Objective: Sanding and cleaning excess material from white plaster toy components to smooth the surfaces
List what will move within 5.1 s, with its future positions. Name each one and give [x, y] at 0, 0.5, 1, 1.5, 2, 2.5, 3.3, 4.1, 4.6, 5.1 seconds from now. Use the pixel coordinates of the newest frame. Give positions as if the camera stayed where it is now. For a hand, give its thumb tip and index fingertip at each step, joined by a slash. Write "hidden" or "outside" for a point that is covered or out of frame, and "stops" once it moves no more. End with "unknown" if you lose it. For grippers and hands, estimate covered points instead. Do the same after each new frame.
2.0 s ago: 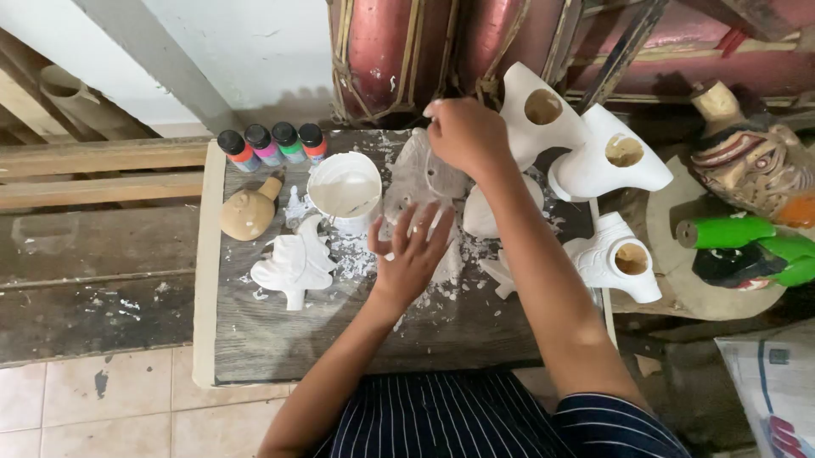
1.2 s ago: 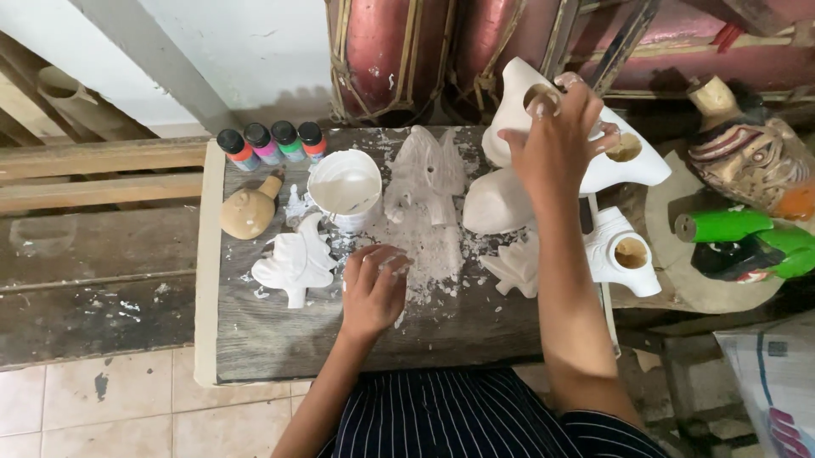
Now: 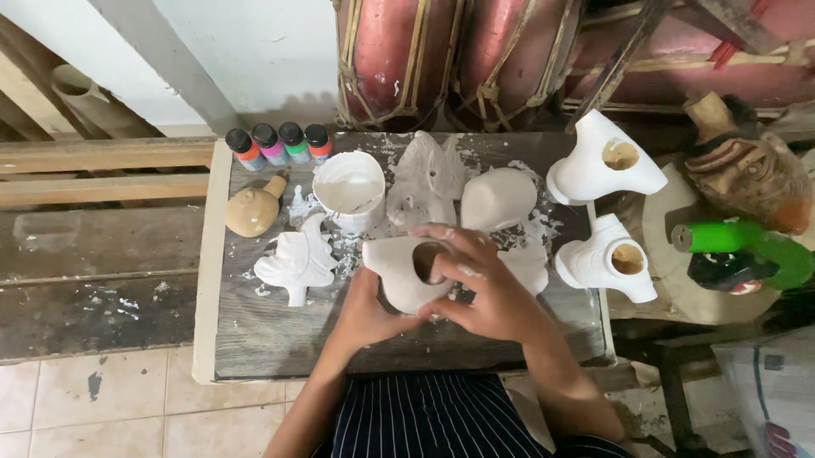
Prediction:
white plaster puppet torso: [410, 271] [384, 287] [370, 289] [371, 292] [373, 296] [373, 301] [370, 299] [372, 298] [459, 223] [540, 86]
dark piece of sandpaper: hidden [441, 216] [431, 241] [425, 240] [424, 243] [421, 244] [426, 246] [462, 280] [479, 299] [496, 319]
left hand: [414, 313]/[394, 250] [398, 336]/[366, 277] [379, 317]/[353, 274] [368, 305]/[354, 270] [365, 306]/[352, 268] [369, 311]/[352, 269] [379, 326]/[353, 282] [396, 342]/[355, 289] [484, 271]/[414, 191] [565, 133]/[478, 42]
right hand: [417, 316]/[438, 284] [492, 303]/[489, 286] [434, 268]/[432, 229] [422, 256]/[429, 225] [424, 263]/[428, 231] [433, 261]/[431, 240] [424, 261]/[428, 240] [447, 280]/[467, 251] [474, 290]/[467, 278] [489, 297]/[476, 288]

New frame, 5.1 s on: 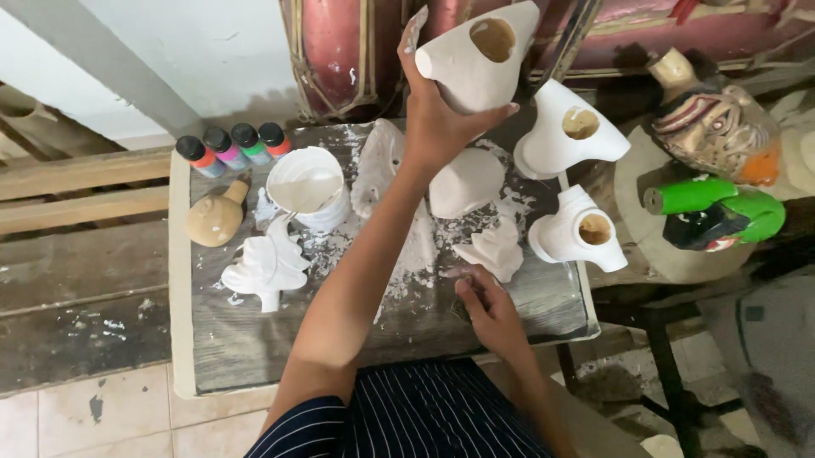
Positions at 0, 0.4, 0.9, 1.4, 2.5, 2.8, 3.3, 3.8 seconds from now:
white plaster puppet torso: [478, 61] [494, 71] [485, 86] [470, 90] [467, 97] stops
white plaster puppet torso: [567, 132] [567, 132] [567, 132] [556, 128] [554, 132] [566, 127] [589, 142] [463, 233]
dark piece of sandpaper: [466, 305] [472, 299] [488, 279] [578, 133] [576, 138] [585, 142] [666, 193] [517, 203]
left hand: [513, 108]/[412, 20] [515, 110]/[440, 32] [505, 125]/[431, 33] [493, 125]/[414, 58] [511, 175]/[434, 121] [555, 191]/[516, 127] [581, 231]/[553, 106] [485, 254]/[441, 190]
right hand: [461, 283]/[448, 275] [459, 291]/[447, 283] [460, 292]/[462, 260] [550, 158]/[584, 130] [555, 162]/[574, 130] [556, 160]/[578, 134] [583, 202]/[624, 170] [478, 240]/[488, 216]

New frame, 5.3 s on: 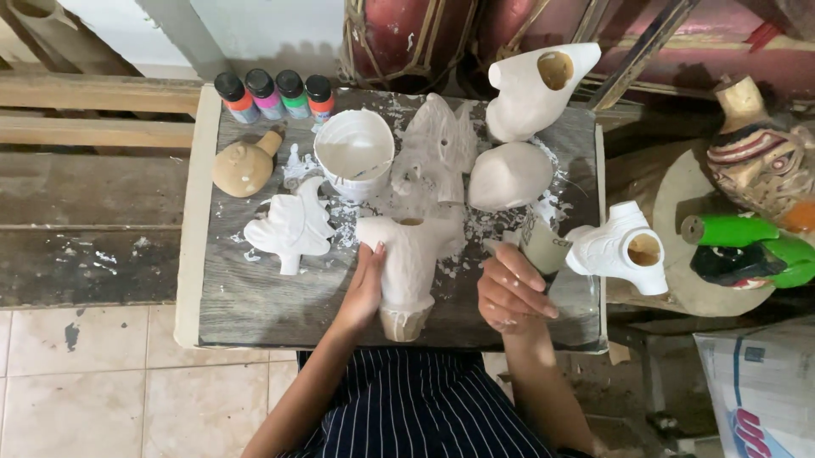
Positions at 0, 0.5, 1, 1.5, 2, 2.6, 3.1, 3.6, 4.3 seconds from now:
dark piece of sandpaper: [542, 246] [509, 266] [465, 245] [426, 269] [433, 248] [430, 276] [431, 260] [434, 251] [415, 278]
left hand: [376, 255]/[366, 240] [376, 259]/[367, 245] [370, 258]/[365, 246] [386, 250]/[383, 226] [390, 264]/[388, 247] [386, 256]/[389, 240] [398, 247]/[405, 224] [400, 245]/[405, 224] [386, 229]/[392, 213]
right hand: [525, 264]/[541, 286] [503, 246]/[503, 272] [481, 249]/[492, 234] [444, 280]/[419, 263] [459, 262]/[440, 245] [442, 295]/[425, 282] [439, 281]/[430, 266] [453, 268]/[434, 248] [417, 291]/[407, 286]

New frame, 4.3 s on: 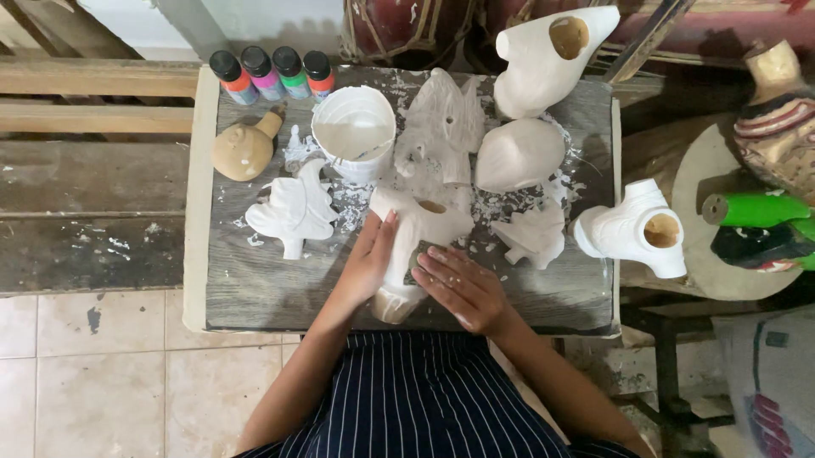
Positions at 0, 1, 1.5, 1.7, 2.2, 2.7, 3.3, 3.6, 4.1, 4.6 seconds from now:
dark piece of sandpaper: [419, 265] [417, 243] [424, 229] [428, 233] [456, 229] [480, 226] [497, 245] [474, 249] [477, 259] [486, 273]
left hand: [389, 214]/[395, 197] [389, 222]/[394, 217] [384, 225]/[390, 213] [389, 215]/[396, 196] [375, 224]/[383, 205] [417, 244]/[394, 211] [391, 223]/[381, 201] [372, 218]/[378, 197] [400, 248]/[375, 209] [417, 264]/[387, 215]
right hand: [421, 277]/[411, 272] [427, 261]/[413, 247] [436, 250]/[420, 235] [443, 265]/[423, 248] [488, 229]/[469, 208] [494, 221]/[495, 213] [500, 232]/[490, 230] [482, 236]/[468, 251] [469, 248]/[470, 221] [488, 262]/[489, 219]

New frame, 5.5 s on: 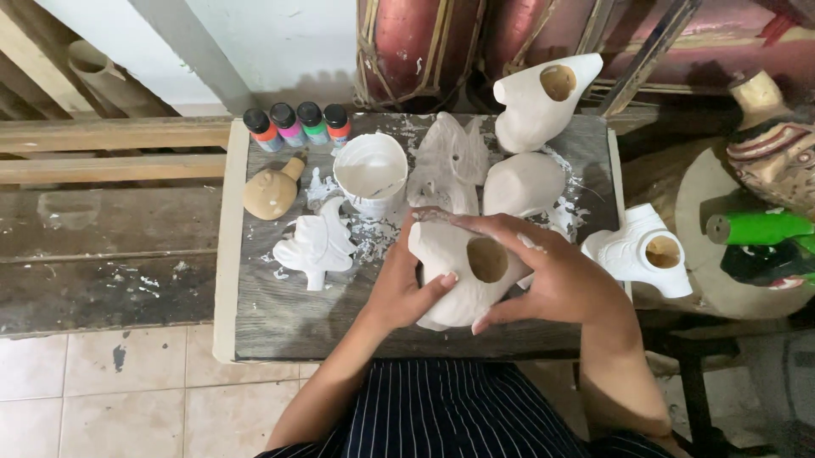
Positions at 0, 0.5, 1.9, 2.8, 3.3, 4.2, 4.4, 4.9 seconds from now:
white plaster puppet torso: [469, 270] [503, 229] [632, 127] [616, 140] stops
left hand: [456, 273]/[421, 196] [448, 254]/[427, 177] [602, 146]/[611, 128] [293, 280]/[313, 278] [242, 297]/[256, 304] [233, 323]/[245, 312] [249, 321]/[256, 309] [484, 313]/[460, 239]
right hand: [478, 336]/[459, 217] [497, 279]/[504, 179] [614, 148]/[644, 105] [324, 278]/[320, 273] [261, 291]/[268, 294] [254, 302]/[273, 314] [277, 307]/[297, 321] [527, 297]/[565, 237]

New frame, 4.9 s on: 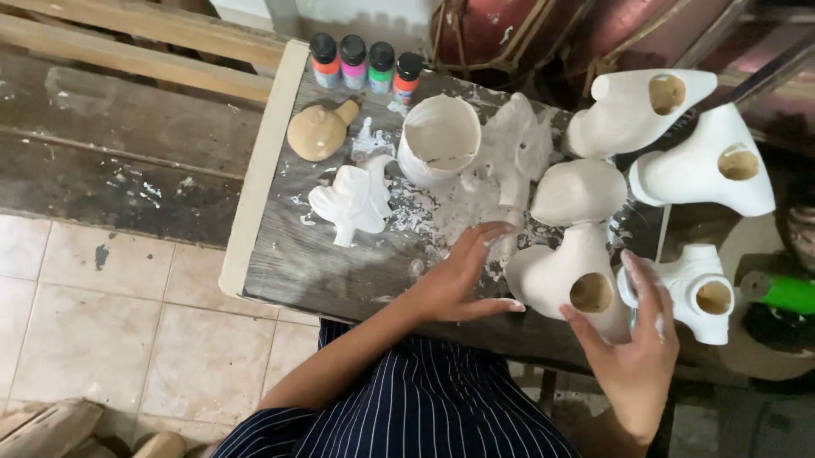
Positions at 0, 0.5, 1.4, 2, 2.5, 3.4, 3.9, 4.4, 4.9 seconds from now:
white plaster puppet torso: [570, 280] [559, 268] [458, 271] [451, 268] [451, 266] [449, 270] [449, 271] [455, 262] [456, 269]
dark piece of sandpaper: hidden hidden [516, 313] [535, 291] [479, 256] [487, 248] [482, 259] [459, 282] [494, 248]
left hand: [518, 310]/[514, 231] [534, 282]/[542, 233] [434, 243]/[443, 237] [463, 246]/[439, 227] [460, 226]/[450, 225] [476, 223]/[444, 221] [466, 236]/[444, 237] [468, 235]/[451, 253] [463, 230]/[454, 242]
right hand: [569, 305]/[629, 256] [560, 305]/[601, 257] [490, 313]/[508, 276] [534, 291]/[533, 289] [484, 278]/[468, 263] [469, 270]/[487, 237] [493, 270]/[474, 250] [466, 288]/[450, 272] [502, 259]/[484, 239]

